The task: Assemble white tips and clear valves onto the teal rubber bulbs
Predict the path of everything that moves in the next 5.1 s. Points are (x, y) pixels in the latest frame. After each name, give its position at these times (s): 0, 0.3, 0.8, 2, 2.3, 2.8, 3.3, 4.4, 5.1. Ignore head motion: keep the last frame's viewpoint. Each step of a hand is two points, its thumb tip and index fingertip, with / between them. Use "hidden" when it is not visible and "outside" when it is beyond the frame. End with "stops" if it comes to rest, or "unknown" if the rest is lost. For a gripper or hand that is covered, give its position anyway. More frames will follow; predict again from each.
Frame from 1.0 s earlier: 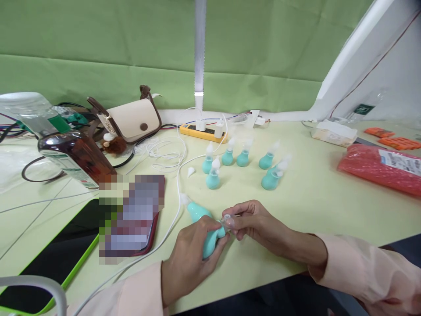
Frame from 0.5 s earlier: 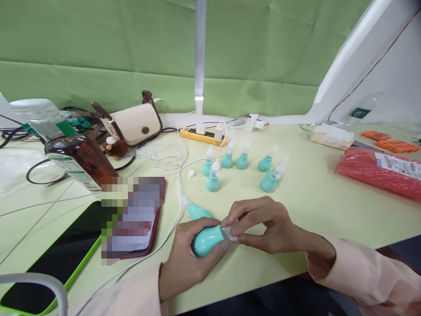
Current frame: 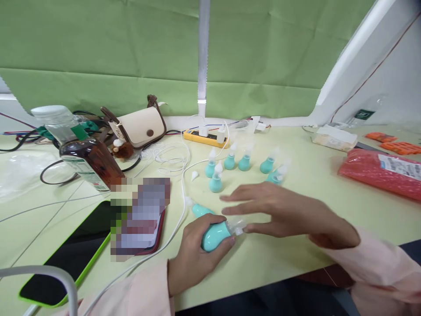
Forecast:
teal rubber bulb: (215, 236) (215, 240) (213, 242) (209, 240) (210, 243) (212, 248) (214, 252) (243, 215) (274, 192)
clear plastic valve connector: (237, 227) (233, 231) (231, 233) (226, 230) (226, 232) (226, 238) (227, 241) (247, 197) (279, 180)
white silicone tip: (195, 175) hidden hidden (240, 221) (238, 223) (237, 229) (236, 233) (252, 188) (284, 172)
teal bulb with white tip: (216, 183) (216, 183) (216, 183) (216, 183) (216, 183) (216, 183) (216, 183) (216, 183) (250, 196)
left hand: (230, 238)/(226, 225) (229, 240)/(228, 227) (226, 243)/(228, 231) (226, 239)/(231, 225) (224, 240)/(230, 227) (226, 244)/(230, 229) (226, 244)/(231, 229) (226, 235)/(238, 205) (257, 218)/(258, 209)
right hand: (250, 229)/(226, 211) (204, 175)/(198, 177) (191, 175)/(191, 179) (242, 235)/(242, 218) (239, 238)/(240, 222) (248, 241)/(239, 228) (244, 242)/(237, 233) (247, 197)/(242, 197) (279, 178)/(271, 173)

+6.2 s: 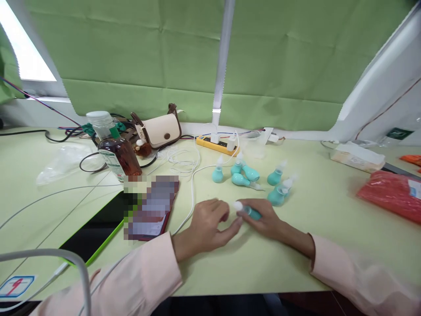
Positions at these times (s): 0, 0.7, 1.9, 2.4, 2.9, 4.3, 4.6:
teal rubber bulb: (253, 213) (246, 227) (246, 215) (238, 229) (234, 241) (234, 196) (234, 196)
clear plastic valve connector: (243, 209) (237, 225) (234, 210) (225, 230) (218, 219) (228, 216) (230, 217)
white silicone tip: (237, 206) (230, 222) (213, 199) stops
left hand: (237, 217)/(226, 221) (227, 217)/(220, 233) (210, 205)/(214, 194) (234, 229)/(223, 234) (217, 204)/(213, 225) (228, 218)/(224, 225) (226, 220)/(224, 226)
right hand: (239, 213)/(236, 206) (231, 232)/(232, 227) (235, 217)/(233, 210) (226, 237)/(226, 226) (228, 249)/(230, 242) (230, 222)/(236, 221) (229, 224)/(238, 224)

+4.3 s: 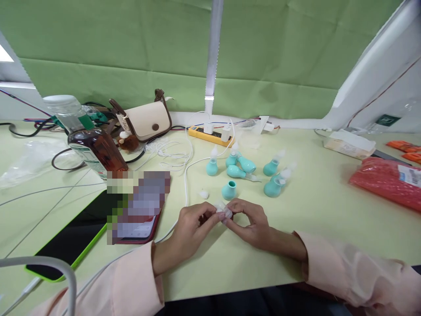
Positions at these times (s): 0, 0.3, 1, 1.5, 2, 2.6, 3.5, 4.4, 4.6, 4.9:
clear plastic valve connector: (224, 212) (226, 214) (225, 213) (227, 211) (227, 215) (225, 218) (227, 212) (226, 221) stops
left hand: (224, 215)/(219, 222) (221, 217)/(220, 223) (219, 217)/(221, 225) (219, 218)/(228, 216) (220, 217)/(225, 219) (219, 218)/(220, 224) (220, 216)/(227, 217) (217, 222)/(224, 224) (217, 220)/(222, 224) (216, 225)/(219, 230)
right hand: (225, 219)/(232, 218) (225, 221)/(235, 221) (227, 220)/(222, 206) (225, 219)/(220, 211) (226, 222)/(221, 215) (224, 225)/(217, 217) (226, 220)/(230, 205) (223, 230)/(231, 221) (223, 231)/(230, 221) (223, 235)/(229, 225)

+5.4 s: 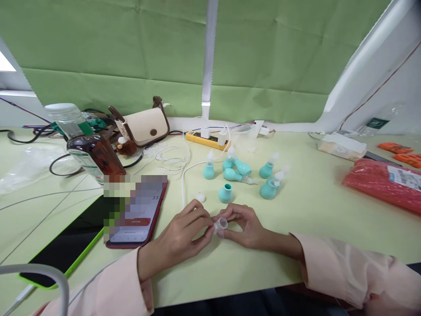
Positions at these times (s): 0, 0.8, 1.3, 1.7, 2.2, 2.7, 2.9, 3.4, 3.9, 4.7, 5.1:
left hand: (212, 227)/(219, 229) (214, 227)/(218, 233) (212, 229)/(214, 238) (211, 230)/(214, 241) (215, 228)/(208, 238) (219, 228)/(220, 244) (221, 230)/(219, 245) (219, 225)/(218, 241) (216, 225)/(210, 241) (215, 216)/(212, 229) (219, 223)/(215, 234)
right hand: (219, 236)/(225, 225) (218, 234)/(225, 224) (218, 239)/(225, 229) (218, 242)/(225, 232) (223, 228)/(224, 225) (225, 232)/(229, 241) (226, 234)/(234, 243) (222, 230)/(227, 239) (225, 230)/(226, 235) (222, 226)/(223, 231) (222, 229)/(223, 233)

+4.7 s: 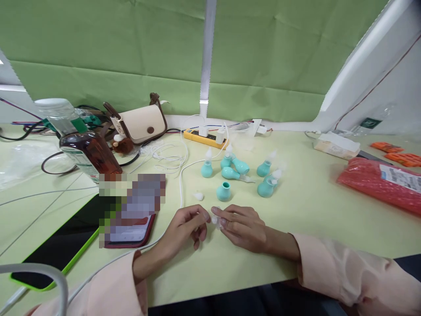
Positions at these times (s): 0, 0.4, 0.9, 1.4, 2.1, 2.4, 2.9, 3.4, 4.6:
teal rubber bulb: (224, 192) (224, 192) (224, 192) (224, 192) (224, 192) (224, 192) (213, 191) (207, 190) (199, 185)
clear plastic valve connector: (217, 221) (218, 224) (215, 217) (223, 213) hidden hidden hidden hidden hidden
white silicone tip: (199, 196) (199, 196) (199, 196) (199, 196) (200, 197) (198, 196) (181, 186) stops
teal bulb with clear valve: (207, 169) (207, 169) (207, 169) (207, 169) (207, 169) (207, 169) (207, 169) (207, 169) (208, 160)
white silicone tip: (209, 154) (209, 154) (209, 154) (209, 154) (209, 154) (209, 154) (209, 154) (209, 154) (219, 143)
left hand: (213, 214)/(210, 227) (217, 221)/(213, 232) (215, 220)/(211, 229) (208, 212)/(203, 223) (193, 205)/(198, 207) (207, 221)/(208, 219) (204, 213)/(205, 208) (211, 228)/(220, 215) (204, 215)/(202, 215)
right hand: (220, 225)/(221, 229) (220, 227)/(221, 231) (220, 225)/(225, 233) (220, 220)/(228, 215) (209, 190)/(205, 187) (212, 186)/(206, 177) (218, 195)/(212, 186) (209, 193)/(211, 186) (211, 154)/(214, 158)

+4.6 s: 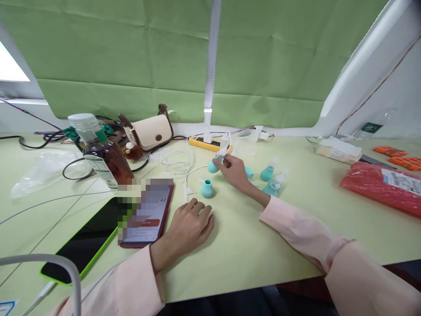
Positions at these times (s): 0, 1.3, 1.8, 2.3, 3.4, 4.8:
teal bulb with clear valve: (214, 165) (229, 218) (229, 219) (229, 225) (227, 227) (225, 227)
white silicone tip: (225, 149) (204, 200) stops
left hand: (212, 217)/(210, 217) (214, 221)/(217, 209) (210, 210)/(210, 203) (214, 217)/(214, 230) (209, 219)/(214, 218) (205, 219)/(211, 213)
right hand: (217, 159)/(219, 164) (219, 222)/(217, 212) (223, 213)/(221, 216) (227, 217)/(225, 218) (224, 212)/(222, 217) (218, 208)/(220, 218)

